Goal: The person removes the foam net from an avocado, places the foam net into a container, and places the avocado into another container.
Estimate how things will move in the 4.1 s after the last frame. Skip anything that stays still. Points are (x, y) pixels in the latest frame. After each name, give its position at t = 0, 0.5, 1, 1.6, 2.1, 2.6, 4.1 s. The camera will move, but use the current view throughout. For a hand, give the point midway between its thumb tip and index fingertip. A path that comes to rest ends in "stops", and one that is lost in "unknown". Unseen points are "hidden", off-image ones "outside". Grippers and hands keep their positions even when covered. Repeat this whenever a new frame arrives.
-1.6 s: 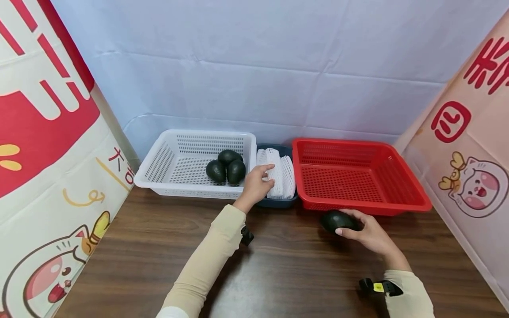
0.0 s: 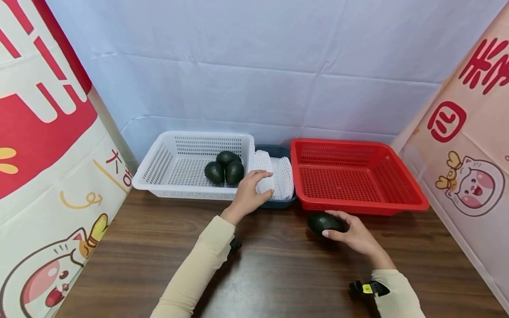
dark green avocado: (326, 223) (315, 220) (305, 218) (297, 217) (289, 219) (283, 220) (273, 215)
left hand: (278, 182) (275, 191) (273, 200) (278, 208) (281, 212) (282, 212) (276, 210)
right hand: (331, 221) (320, 219) (310, 216) (302, 216) (294, 218) (289, 219) (283, 215)

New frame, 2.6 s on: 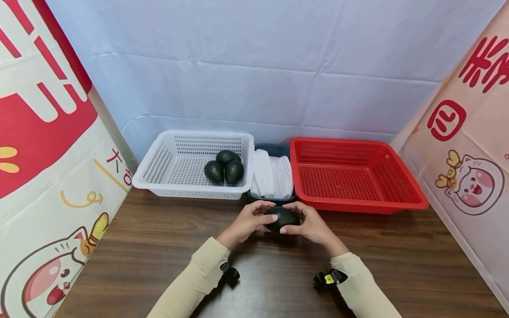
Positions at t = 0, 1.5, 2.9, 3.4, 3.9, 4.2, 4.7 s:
dark green avocado: (282, 219) (272, 214) (238, 183) (228, 177) (226, 175) (226, 175) (222, 176)
left hand: (281, 211) (275, 209) (244, 182) (238, 176) (237, 172) (236, 174) (233, 173)
right hand: (288, 218) (282, 214) (274, 203) (268, 200) (261, 199) (258, 197) (254, 197)

